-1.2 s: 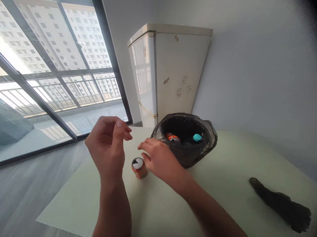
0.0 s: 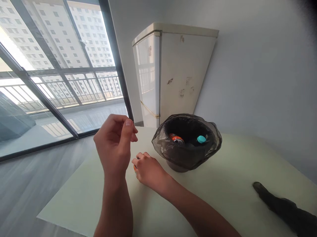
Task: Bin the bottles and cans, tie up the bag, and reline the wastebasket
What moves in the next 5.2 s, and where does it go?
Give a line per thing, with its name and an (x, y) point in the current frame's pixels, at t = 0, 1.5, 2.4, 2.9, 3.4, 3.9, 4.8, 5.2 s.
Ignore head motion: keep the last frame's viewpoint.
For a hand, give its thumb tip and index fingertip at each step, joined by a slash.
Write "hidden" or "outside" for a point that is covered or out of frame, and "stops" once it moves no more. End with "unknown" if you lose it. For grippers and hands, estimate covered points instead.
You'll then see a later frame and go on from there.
orange soda can: (136, 165) (188, 132) (187, 135) (187, 135) (187, 135) (187, 135) hidden hidden
filled black trash bag: (187, 142) (187, 142) (186, 142) (185, 142) (187, 132) (189, 134) (188, 127) (184, 127)
left hand: (131, 120)/(135, 128) (121, 124)/(126, 133) (157, 140)/(154, 142) (158, 138)/(153, 138) (144, 125)/(143, 126) (135, 119)/(135, 118) (119, 114)/(118, 109) (128, 116)/(124, 114)
right hand: (138, 170)/(136, 168) (191, 132)/(185, 128) (229, 132)/(228, 134) (221, 134)/(218, 131) (241, 123)/(240, 120) (262, 125)/(266, 119) (268, 117)/(280, 100) (251, 118)/(249, 119)

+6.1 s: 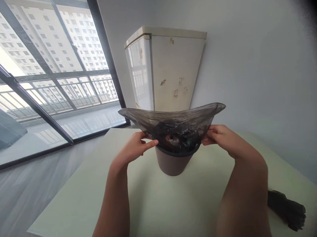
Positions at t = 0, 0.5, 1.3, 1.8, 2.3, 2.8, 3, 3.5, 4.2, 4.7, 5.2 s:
filled black trash bag: (175, 130) (173, 143) (172, 146) (171, 144) (173, 150) (173, 156) (173, 155) (172, 153) (174, 157) (174, 158) (177, 159)
dark plastic wastebasket: (175, 157) (171, 170) (171, 171) (171, 171) (172, 174) (173, 179) stops
left hand: (159, 142)/(158, 140) (151, 140)/(146, 142) (143, 122)/(151, 121) (133, 117)/(140, 124) (140, 123)/(135, 129) (151, 128)/(159, 133) (149, 128)/(154, 133) (163, 129)/(162, 130) (169, 134)/(167, 133) (173, 138)/(171, 133) (172, 139)/(179, 134)
right hand: (201, 134)/(199, 135) (200, 141)/(198, 143) (202, 135)/(190, 126) (199, 117)/(194, 116) (206, 118)/(193, 122) (188, 122)/(198, 133) (196, 124)/(196, 130) (178, 129)/(176, 123) (169, 149)/(166, 138) (171, 131)/(176, 136) (175, 125)/(174, 132)

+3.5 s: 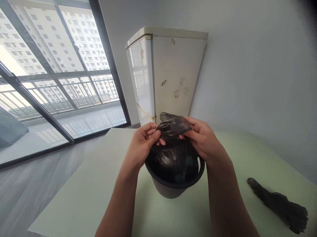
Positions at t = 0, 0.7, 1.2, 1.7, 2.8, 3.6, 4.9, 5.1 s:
filled black trash bag: (173, 154) (174, 159) (174, 159) (178, 161) (175, 161) (175, 165) (173, 159) (173, 159)
left hand: (164, 130)/(163, 131) (170, 135)/(168, 134) (174, 139)/(172, 134) (173, 140)/(180, 135) (171, 142)/(177, 138) (171, 139)/(171, 150) (159, 136)/(161, 130) (159, 138)/(160, 130)
right hand: (179, 130)/(177, 124) (169, 150)/(167, 139) (172, 132)/(177, 137) (176, 126)/(175, 133) (177, 139)/(183, 139) (172, 149)/(167, 143) (181, 133)/(179, 140) (183, 134)/(180, 140)

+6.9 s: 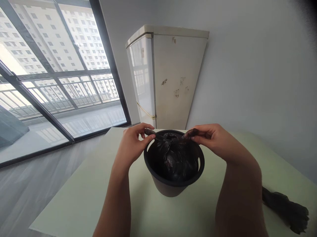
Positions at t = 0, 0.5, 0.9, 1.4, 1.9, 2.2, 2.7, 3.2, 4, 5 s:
filled black trash bag: (175, 157) (175, 158) (175, 158) (174, 158) (174, 159) (173, 159) (174, 163) (178, 159) (173, 153) (155, 146)
dark plastic wastebasket: (173, 178) (173, 178) (173, 178) (173, 178) (173, 178) (173, 178) (173, 178) (173, 178) (173, 178) (163, 176)
left hand: (153, 135)/(154, 132) (150, 134)/(151, 130) (148, 135)/(148, 132) (165, 137)/(167, 135) (161, 136)/(166, 135) (161, 137)/(166, 134) (166, 142)/(175, 138) (179, 151)/(175, 131) (163, 135)/(165, 140) (137, 119)/(135, 121)
right hand: (189, 137)/(185, 139) (190, 137)/(186, 142) (186, 139)/(183, 143) (174, 133)/(172, 134) (173, 136)/(169, 133) (177, 139)/(172, 137) (172, 149)/(169, 154) (176, 133)/(175, 132) (175, 137)/(172, 133) (168, 154)/(161, 131)

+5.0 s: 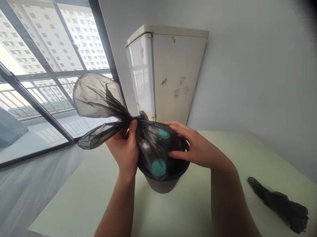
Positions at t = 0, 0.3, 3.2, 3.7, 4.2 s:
filled black trash bag: (155, 146) (156, 145) hidden (240, 159) (251, 165)
dark plastic wastebasket: (163, 176) (162, 176) (158, 162) stops
empty black trash bag: (280, 205) (280, 205) (280, 205) (280, 205) (292, 212)
left hand: (137, 119)/(135, 122) (141, 120)/(138, 121) (118, 121)/(132, 126) (119, 121)/(133, 126) (123, 121)/(136, 127)

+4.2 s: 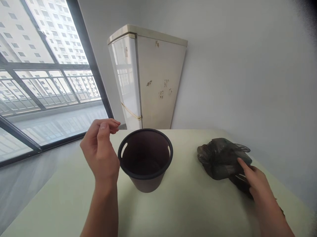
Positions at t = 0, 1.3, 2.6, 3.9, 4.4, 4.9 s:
empty black trash bag: (246, 188) hidden (153, 132) (153, 126) (158, 142) (141, 133)
left hand: (105, 124)/(121, 129) (167, 172)/(167, 136) (82, 121)/(84, 127) (102, 121)/(110, 124) (94, 121)/(96, 131) (84, 119)/(90, 127)
right hand: (235, 161)/(242, 167) (265, 139)/(261, 140) unknown

